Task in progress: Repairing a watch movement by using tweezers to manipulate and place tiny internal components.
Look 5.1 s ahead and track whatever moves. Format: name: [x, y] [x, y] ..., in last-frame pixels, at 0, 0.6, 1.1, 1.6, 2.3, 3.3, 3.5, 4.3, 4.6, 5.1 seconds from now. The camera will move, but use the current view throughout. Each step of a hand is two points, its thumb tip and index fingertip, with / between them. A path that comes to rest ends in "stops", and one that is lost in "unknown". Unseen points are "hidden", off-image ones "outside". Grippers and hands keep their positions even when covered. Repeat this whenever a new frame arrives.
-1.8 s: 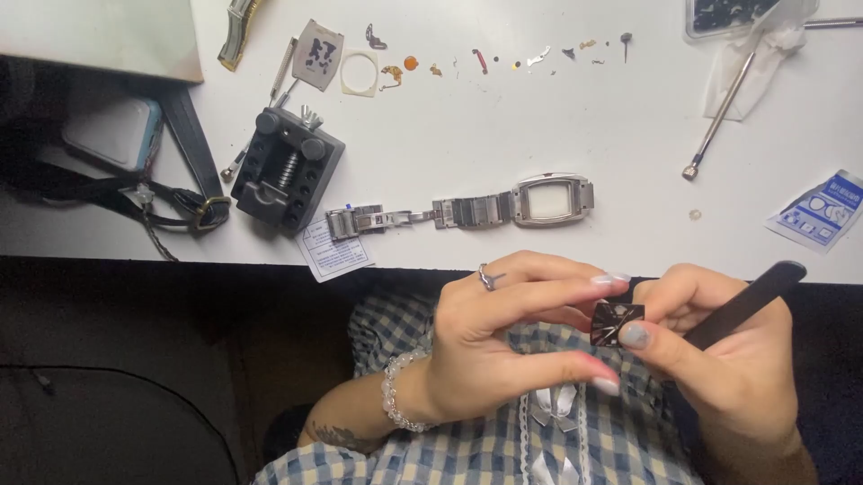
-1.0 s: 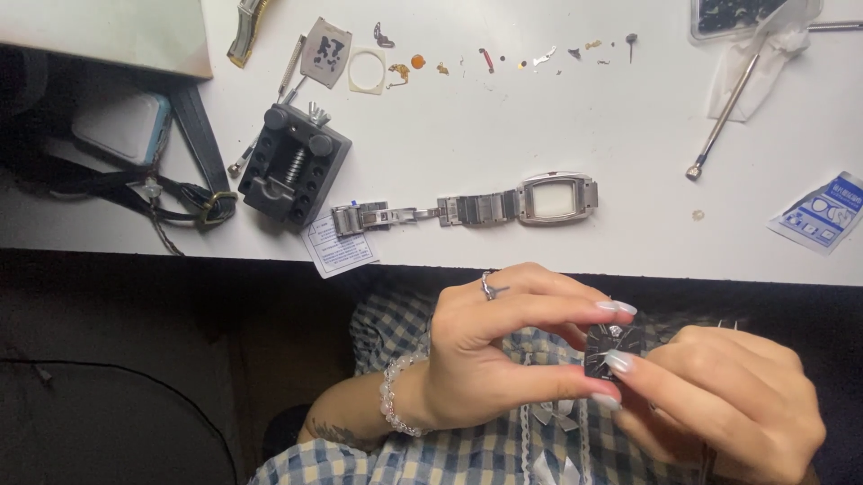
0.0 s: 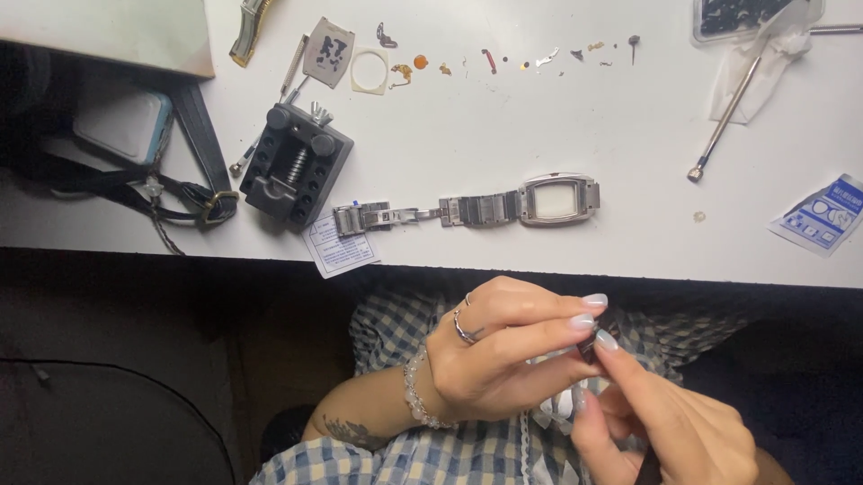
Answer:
black watch dial with movement: [597, 342] [599, 344] [597, 356] [602, 355] [610, 354] [608, 349] [604, 351] [613, 352] stops
black tweezers: [650, 467] [707, 464] [788, 408] [786, 409] [753, 398] [756, 396] [764, 410] [749, 348] [745, 351] [762, 362]
left hand: [597, 362]/[585, 322] [605, 390]/[588, 312] [600, 411]/[585, 322] [616, 410]/[581, 330] [634, 401]/[584, 340] [630, 403]/[582, 332] [629, 403]/[578, 337] [637, 399]/[594, 338] [642, 393]/[601, 337] [641, 401]/[601, 337]
right hand: [601, 378]/[607, 344] [633, 386]/[639, 348] [856, 459]/[813, 379] [832, 431]/[804, 389] [765, 373]/[758, 381] [771, 388]/[778, 382] [769, 423]/[752, 395] [644, 335]/[641, 320] [635, 336]/[642, 328] [651, 332]/[656, 333]

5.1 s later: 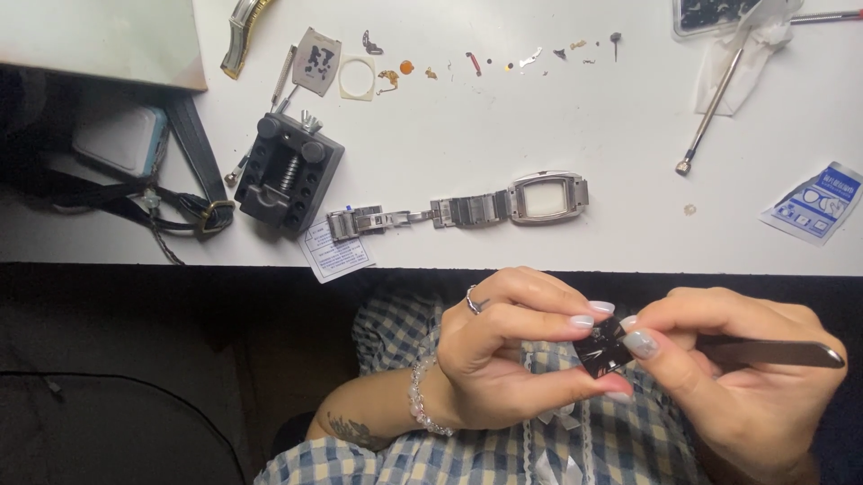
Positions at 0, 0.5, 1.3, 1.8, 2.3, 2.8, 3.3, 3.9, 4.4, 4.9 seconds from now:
black watch dial with movement: [603, 346] [608, 367] [630, 419] [634, 429] [637, 432] [640, 438] [643, 441] stops
black tweezers: [748, 350] [781, 417] [789, 360] [804, 375] [813, 382] [824, 386] [833, 390] stops
left hand: [624, 392]/[581, 329] [617, 422]/[594, 335] [608, 463]/[644, 375] [610, 472]/[651, 386] [613, 476]/[655, 389] [616, 484]/[659, 397] outside/[663, 401] [614, 484]/[664, 401] outside/[665, 404] outside/[662, 406]
right hand: [640, 325]/[645, 325] [672, 367]/[670, 345] [671, 435]/[659, 418] [661, 448]/[665, 434] [665, 449]/[669, 434] [667, 462]/[667, 442] [660, 456]/[685, 441] [658, 438]/[734, 457] [660, 432]/[744, 468] [658, 429]/[747, 471]

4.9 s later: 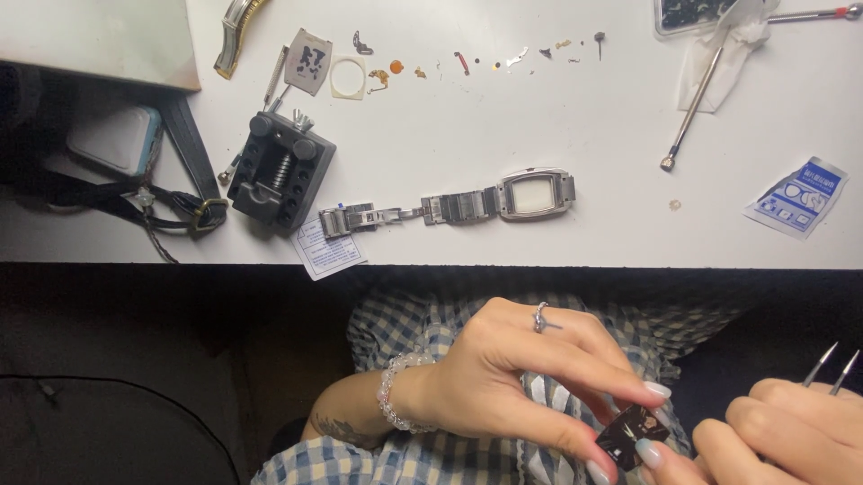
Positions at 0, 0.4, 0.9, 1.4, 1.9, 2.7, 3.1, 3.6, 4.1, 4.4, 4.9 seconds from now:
black watch dial with movement: [631, 435] [631, 434] [630, 426] [610, 370] [576, 217] [575, 36] [575, 34] [590, 127] [587, 136] [587, 140] [589, 145]
black tweezers: [818, 384] [816, 379] [813, 373] [795, 296] [778, 227] outside outside [792, 12] [779, 34] stops
left hand: [605, 480]/[647, 393] [606, 478]/[648, 391] [603, 469]/[645, 383] [600, 419]/[609, 337] [580, 256]/[560, 189] [586, 107]/[553, 11] [567, 96]/outside [569, 183]/[602, 72] [562, 185]/[596, 85] [563, 187]/[598, 86] [565, 192]/[601, 90]
right hand: [647, 421]/[734, 460] [646, 427]/[720, 447] [644, 452]/[674, 431] [837, 335]/[807, 363] [774, 228]/[758, 212] outside outside [759, 14]/outside [726, 39]/[726, 30] [726, 46]/[724, 31] [722, 47]/[721, 37]

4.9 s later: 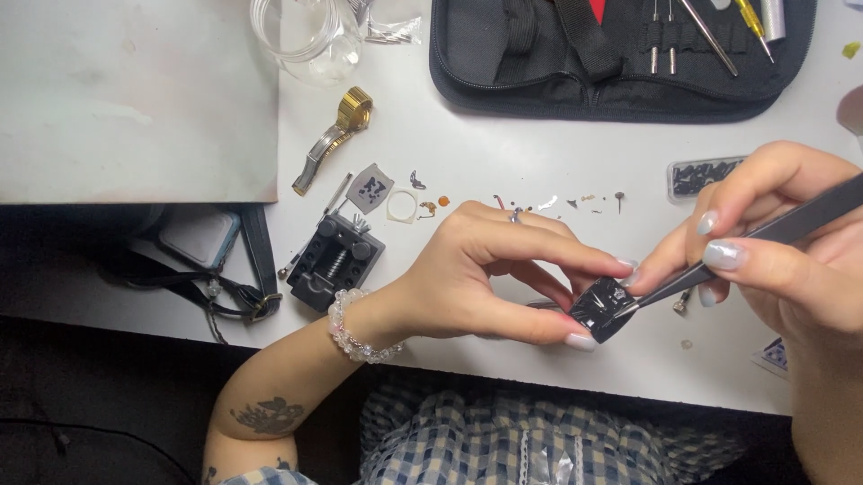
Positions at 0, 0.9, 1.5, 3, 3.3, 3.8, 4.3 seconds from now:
black watch dial with movement: [604, 309] [604, 306] [604, 305] [590, 284] [590, 284] [587, 286] [579, 288]
black tweezers: [758, 240] [747, 350] [719, 378] [739, 329] [741, 335] [731, 344] [691, 371]
left hand: [583, 341]/[615, 271] [587, 339]/[613, 268] [584, 339]/[613, 268] [576, 321]/[590, 247] [576, 323]/[589, 245] [573, 330]/[590, 250] [562, 332]/[589, 248]
right hand: [713, 239]/[711, 232] [726, 362]/[732, 348] [707, 414]/[711, 392] [729, 350]/[730, 311] [725, 353]/[718, 320] [724, 371]/[726, 345] [683, 399]/[698, 376]

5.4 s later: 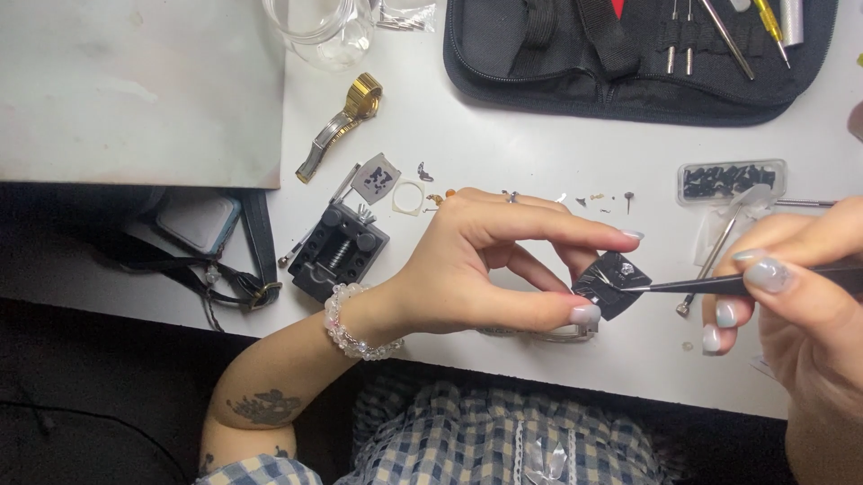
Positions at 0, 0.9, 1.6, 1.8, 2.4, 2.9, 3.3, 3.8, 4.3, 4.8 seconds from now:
black watch dial with movement: [612, 284] [613, 282] [600, 280] [597, 280] [596, 291] [513, 345] [506, 348] [570, 375] [537, 433] [574, 323]
black tweezers: [758, 283] [759, 279] [750, 279] [744, 279] [786, 274] [735, 252] [728, 252] [771, 239] [744, 311] [669, 259]
left hand: [590, 314]/[622, 244] [593, 314]/[622, 246] [591, 283]/[600, 252] [593, 280]/[595, 254] [588, 287]/[595, 261] [517, 339]/[539, 331] [515, 345]/[517, 329] [582, 360]/[567, 386] [516, 439]/[519, 454] [612, 299]/[612, 294]
right hand: [759, 266]/[757, 272] [754, 260]/[754, 263] [731, 265]/[735, 271] [720, 264]/[723, 273] [809, 263]/[779, 252] [765, 239]/[741, 232] [752, 244]/[728, 231] [793, 231]/[771, 229] [764, 294]/[740, 287] [635, 281]/[609, 316]

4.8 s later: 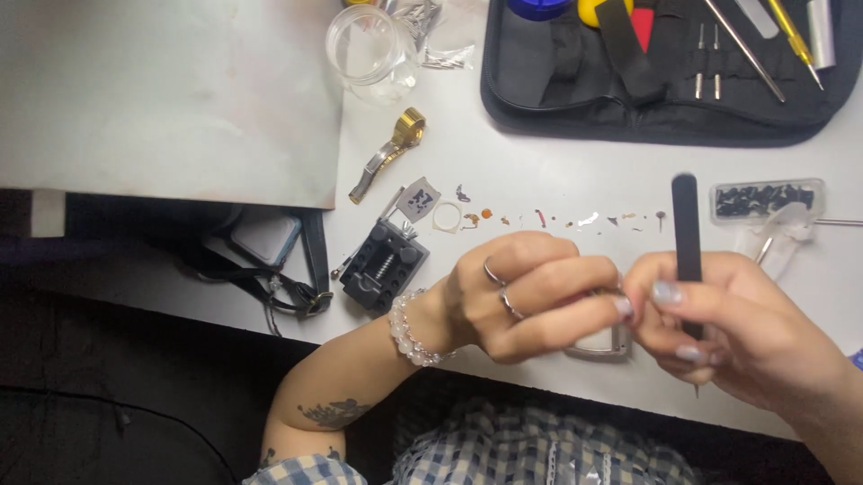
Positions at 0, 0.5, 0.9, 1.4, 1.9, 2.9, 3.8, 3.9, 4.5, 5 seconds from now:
black watch dial with movement: [589, 325] [618, 254] [617, 256] [622, 251] [629, 288] [614, 354] [613, 354] [612, 354] [616, 277] [606, 271]
black tweezers: [689, 269] [717, 226] [722, 222] [730, 221] [823, 245] [763, 293] [747, 286] [746, 286] [805, 259] [771, 266]
tiny silver watch hand: hidden hidden hidden hidden hidden hidden [620, 323] [620, 323] [659, 274] hidden
left hand: [620, 300]/[618, 295] [604, 251]/[622, 225] [600, 237]/[623, 223] [609, 267]/[625, 218] [620, 320]/[638, 259] [597, 391]/[627, 330] [599, 391]/[639, 317] [599, 391]/[639, 317] [609, 290]/[619, 281] [609, 281]/[615, 272]
right hand: [655, 290]/[631, 325] [642, 245]/[638, 258] [645, 241]/[646, 259] [646, 237]/[653, 252] outside/[791, 205] [779, 276]/[776, 249] [755, 270]/[761, 246] [758, 270]/[761, 246] outside/[792, 267] [817, 255]/[814, 234]

